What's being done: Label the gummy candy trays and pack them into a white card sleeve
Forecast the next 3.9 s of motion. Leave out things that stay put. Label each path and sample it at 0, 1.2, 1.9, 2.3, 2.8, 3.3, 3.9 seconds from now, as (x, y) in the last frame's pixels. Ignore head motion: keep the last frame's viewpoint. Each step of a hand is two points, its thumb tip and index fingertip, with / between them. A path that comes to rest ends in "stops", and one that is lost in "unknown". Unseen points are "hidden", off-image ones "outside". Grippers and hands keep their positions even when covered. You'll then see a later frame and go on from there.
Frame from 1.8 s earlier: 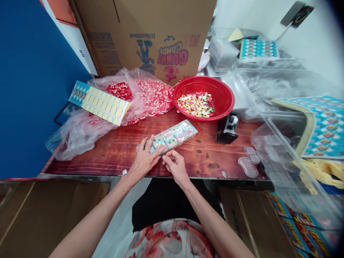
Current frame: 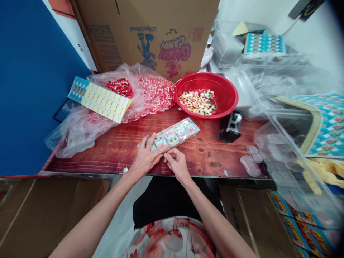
long colorful box of gummy candy trays: (171, 136) (163, 135) (168, 132) (168, 131) (169, 132) stops
piece of clear tape: hidden hidden hidden (232, 137) (229, 139) (222, 146) (190, 157)
left hand: (158, 154)/(166, 147) (163, 158)/(156, 152) (177, 158)/(178, 144) (178, 157)/(181, 145) (182, 157)/(181, 145) stops
right hand: (164, 153)/(167, 156) (176, 142)/(173, 140) (237, 128)/(239, 130) (236, 137)/(237, 142) (228, 136)/(230, 141) (219, 142)/(222, 147) (190, 158)/(190, 161)

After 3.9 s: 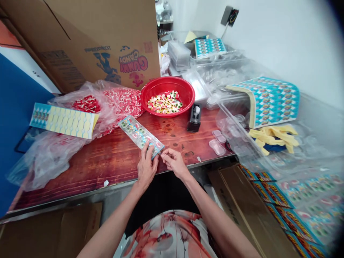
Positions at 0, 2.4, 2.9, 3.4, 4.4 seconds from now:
long colorful box of gummy candy trays: (141, 137) (161, 141) outside outside outside
right hand: (161, 154)/(163, 158) (149, 165)/(162, 159) outside outside unknown

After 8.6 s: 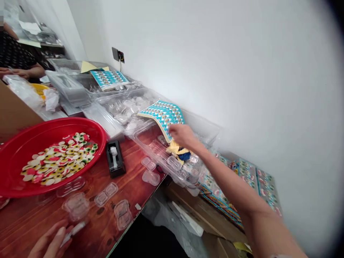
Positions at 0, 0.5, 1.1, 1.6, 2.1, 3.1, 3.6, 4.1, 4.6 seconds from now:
small stack of clear plastic trays: hidden hidden (153, 169) outside stops
right hand: (169, 136)/(167, 136) (187, 148)/(187, 145) (154, 174)/(153, 170) (124, 185)/(126, 181) (140, 162)/(140, 161) (17, 250)/(13, 257) outside outside outside

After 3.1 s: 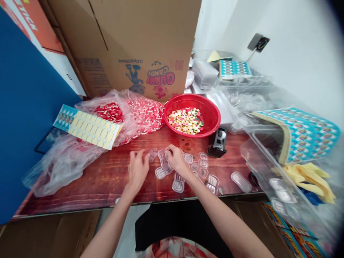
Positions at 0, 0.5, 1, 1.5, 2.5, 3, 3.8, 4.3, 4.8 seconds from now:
small clear plastic tray: (163, 157) (153, 155) (151, 156) (155, 154) (168, 143) (171, 144) (166, 141) stops
small clear plastic tray: hidden (151, 155) (149, 155) (151, 153) (160, 147) (163, 145) (152, 151) (160, 143) (159, 142)
left hand: (150, 155)/(148, 150) (157, 159)/(154, 149) (158, 162)/(155, 151) (160, 160)/(157, 150) unknown
right hand: (167, 152)/(165, 153) (157, 155)/(154, 156) (152, 159)/(153, 160) (155, 156)/(156, 158) (169, 141)/(167, 142) (176, 146)/(175, 146) (169, 146)/(168, 146) (165, 162)/(165, 163) (165, 166)/(163, 168)

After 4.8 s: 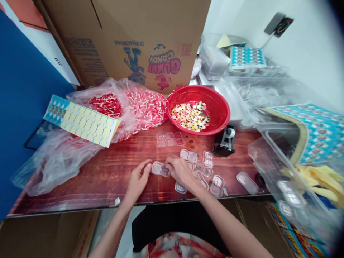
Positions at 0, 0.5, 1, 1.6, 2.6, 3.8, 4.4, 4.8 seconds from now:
small clear plastic tray: (161, 169) (159, 165) (156, 164) (156, 140) (162, 141) stops
small clear plastic tray: hidden hidden hidden (146, 159) (143, 154) (152, 142) stops
small clear plastic tray: hidden hidden hidden hidden hidden (141, 158) (142, 154) (144, 146)
left hand: (152, 164)/(153, 160) (159, 169)/(155, 155) (156, 167)/(151, 155) (143, 160)/(137, 152) (137, 159)/(135, 149) (131, 161)/(130, 152) (125, 160)/(123, 153) (123, 161)/(122, 154)
right hand: (168, 165)/(166, 167) (164, 166)/(161, 168) (156, 164)/(152, 165) (151, 140)/(149, 141) (134, 155)/(135, 156) (130, 159)/(130, 162) (131, 153)/(130, 157) (133, 150)/(130, 155)

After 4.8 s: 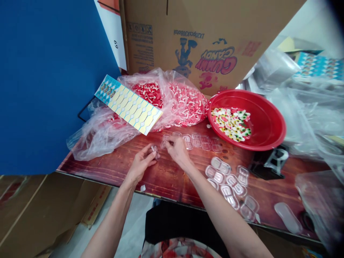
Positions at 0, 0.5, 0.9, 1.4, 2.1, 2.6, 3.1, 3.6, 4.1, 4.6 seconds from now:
red plastic bowl of gummies: (246, 120) (246, 120) (246, 120) (246, 120) (246, 120) (248, 115) (248, 108) (252, 109) stops
small clear plastic tray: (206, 143) (206, 143) (206, 143) (206, 143) (207, 142) (217, 143) stops
small clear plastic tray: (154, 151) (155, 147) (162, 149) (165, 152) (158, 139) (167, 140) stops
left hand: (158, 151)/(154, 144) (157, 147)/(155, 141) (164, 154)/(160, 142) (166, 157)/(163, 146) (156, 141)/(151, 135) (166, 143)/(162, 136) (167, 145)/(163, 136) stops
right hand: (166, 143)/(162, 147) (159, 151)/(155, 151) (164, 150)/(161, 147) (165, 151)/(163, 153) (209, 151)/(206, 147) (247, 133)/(240, 137) (257, 131)/(251, 131) (223, 136)/(217, 136) (208, 128)/(202, 128) (230, 124)/(224, 120)

